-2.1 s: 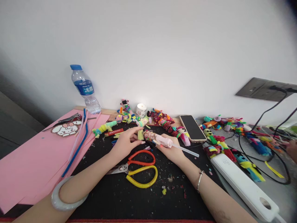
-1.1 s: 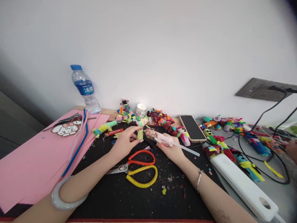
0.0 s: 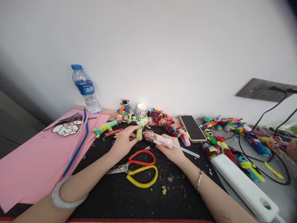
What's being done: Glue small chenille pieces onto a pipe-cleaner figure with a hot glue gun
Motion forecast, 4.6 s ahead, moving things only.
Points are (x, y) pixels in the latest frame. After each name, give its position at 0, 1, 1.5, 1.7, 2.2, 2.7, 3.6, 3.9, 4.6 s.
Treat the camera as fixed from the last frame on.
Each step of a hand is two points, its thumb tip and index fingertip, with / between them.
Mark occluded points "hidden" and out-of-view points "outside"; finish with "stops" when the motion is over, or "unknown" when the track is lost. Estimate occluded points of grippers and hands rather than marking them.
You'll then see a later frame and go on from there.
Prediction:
small yellow-green pipe-cleaner figure: (139, 133) (138, 132) (138, 132) (139, 132) (140, 134) (140, 136) (133, 129) (133, 131) (138, 133)
left hand: (139, 138)/(142, 128) (139, 136)/(141, 126) (138, 137)/(141, 126) (139, 137)/(142, 127) (139, 139)/(143, 128) (138, 139)/(143, 129) (131, 132)/(135, 122) (130, 134)/(137, 125) (137, 137)/(141, 127)
right hand: (155, 144)/(160, 146) (154, 145)/(159, 146) (154, 145)/(161, 146) (154, 144)/(161, 146) (156, 143)/(163, 146) (156, 142)/(163, 145) (165, 140)/(163, 131) (167, 141)/(162, 131) (168, 141)/(161, 132)

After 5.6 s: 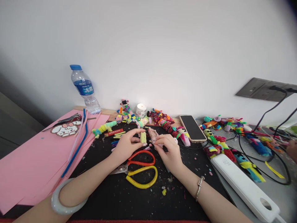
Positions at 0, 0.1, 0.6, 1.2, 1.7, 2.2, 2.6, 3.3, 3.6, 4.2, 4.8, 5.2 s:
pink hot glue gun: (155, 138) (155, 138) (155, 138) (155, 138) (155, 138) (155, 138) (155, 138) (155, 138) (155, 138) (156, 140) (162, 137) (160, 140)
small yellow-green pipe-cleaner figure: (143, 138) (144, 140) (148, 146) (149, 149) (148, 146) (147, 146) (147, 146) (145, 136) (142, 131) (138, 128) (139, 131) (142, 133)
left hand: (145, 144)/(146, 131) (146, 145)/(147, 133) (148, 152)/(153, 141) (150, 155)/(154, 142) (151, 154)/(153, 139) (150, 154)/(152, 140) (150, 154)/(152, 140) (148, 140)/(148, 132) (144, 135)/(144, 127) (139, 132)/(139, 125) (140, 134)/(139, 129) (142, 136)/(141, 132)
right hand: (156, 143)/(155, 146) (156, 144)/(155, 146) (155, 144)/(155, 148) (155, 144)/(157, 144) (155, 145)/(153, 145) (153, 147)/(151, 145) (153, 146)/(150, 145) (156, 146)/(150, 141) (160, 142)/(154, 138) (166, 144)/(161, 136) (159, 142)/(161, 142) (158, 145)/(162, 146)

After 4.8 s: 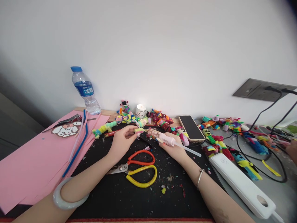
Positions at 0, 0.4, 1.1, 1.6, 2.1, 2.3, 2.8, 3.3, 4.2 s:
pink hot glue gun: (161, 137) (159, 139) (159, 139) (159, 138) (159, 137) (160, 136) (161, 135) (157, 135) (153, 136)
small yellow-green pipe-cleaner figure: (139, 131) (142, 133) (142, 135) (141, 133) (141, 133) (141, 133) (140, 132) (138, 129) (147, 137)
left hand: (140, 133)/(139, 129) (142, 136)/(141, 132) (142, 138)/(142, 133) (142, 136)/(141, 133) (141, 136)/(140, 133) (141, 135)/(140, 132) (141, 134)/(139, 130) (139, 130)/(136, 127) (147, 141)/(145, 136)
right hand: (159, 141)/(160, 142) (157, 145)/(161, 146) (157, 144)/(163, 147) (157, 144)/(162, 146) (157, 142)/(159, 144) (158, 142)/(160, 145) (159, 140)/(160, 142) (164, 142)/(159, 132) (158, 142)/(156, 142)

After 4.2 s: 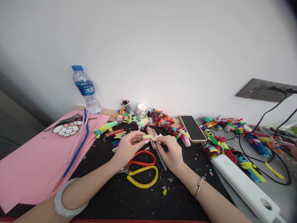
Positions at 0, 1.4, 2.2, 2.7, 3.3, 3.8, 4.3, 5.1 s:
right hand: (159, 142)/(157, 143) (158, 145)/(152, 139) (157, 145)/(151, 142) (156, 146)/(151, 143) (154, 148)/(149, 142) (157, 146)/(152, 139) (156, 149)/(150, 141) (157, 149)/(151, 139)

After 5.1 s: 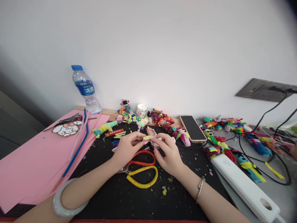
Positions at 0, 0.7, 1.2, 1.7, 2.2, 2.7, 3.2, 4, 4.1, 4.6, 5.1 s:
pink hot glue gun: (154, 136) (154, 136) (154, 136) (154, 136) (154, 136) (154, 136) (155, 139) (160, 134) (161, 135) (160, 138) (160, 138)
small yellow-green pipe-cleaner figure: (147, 138) (148, 138) (147, 138) (147, 138) (150, 141) (151, 143) (142, 130) (139, 127) (138, 128) (138, 129) (136, 128)
left hand: (147, 142)/(147, 138) (147, 142)/(147, 139) (146, 141)/(146, 139) (146, 141)/(146, 139) (150, 144)/(148, 141) (147, 145)/(149, 141) (139, 129)/(138, 128) (136, 129)/(135, 128) (135, 129)/(136, 127) (134, 128)/(136, 127) (133, 127)/(137, 127)
right hand: (156, 149)/(150, 139) (155, 151)/(148, 141) (155, 152)/(147, 141) (156, 149)/(149, 140) (154, 148)/(153, 140) (156, 145)/(153, 140) (167, 145)/(162, 129) (161, 138)/(160, 134) (161, 138)/(159, 135) (160, 140)/(158, 136) (159, 140)/(157, 136)

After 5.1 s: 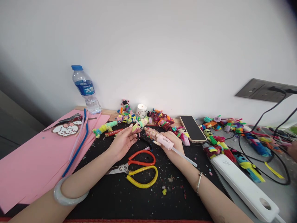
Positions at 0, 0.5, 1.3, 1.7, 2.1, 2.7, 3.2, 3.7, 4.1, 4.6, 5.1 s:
small yellow-green pipe-cleaner figure: (136, 128) (134, 128) (136, 129) (138, 131) (139, 132) (140, 132) (141, 133) (141, 134) (141, 134) (138, 131) (141, 135)
left hand: (133, 127)/(136, 127) (133, 128)/(136, 127) (136, 127)/(137, 127) (139, 129)/(139, 127) (140, 130)/(141, 128) (141, 131)/(141, 129) (141, 131)/(142, 130) (141, 132)/(142, 130) (142, 132)/(143, 130) (139, 129)/(140, 127) (142, 132)/(143, 130)
right hand: (159, 140)/(157, 136) (159, 140)/(157, 137) (160, 140)/(158, 137) (157, 142)/(159, 141) (156, 143)/(158, 143) (157, 143)/(160, 144) (157, 142)/(160, 144) (158, 141)/(161, 144) (159, 140)/(162, 143) (164, 142)/(160, 134) (168, 141)/(161, 134)

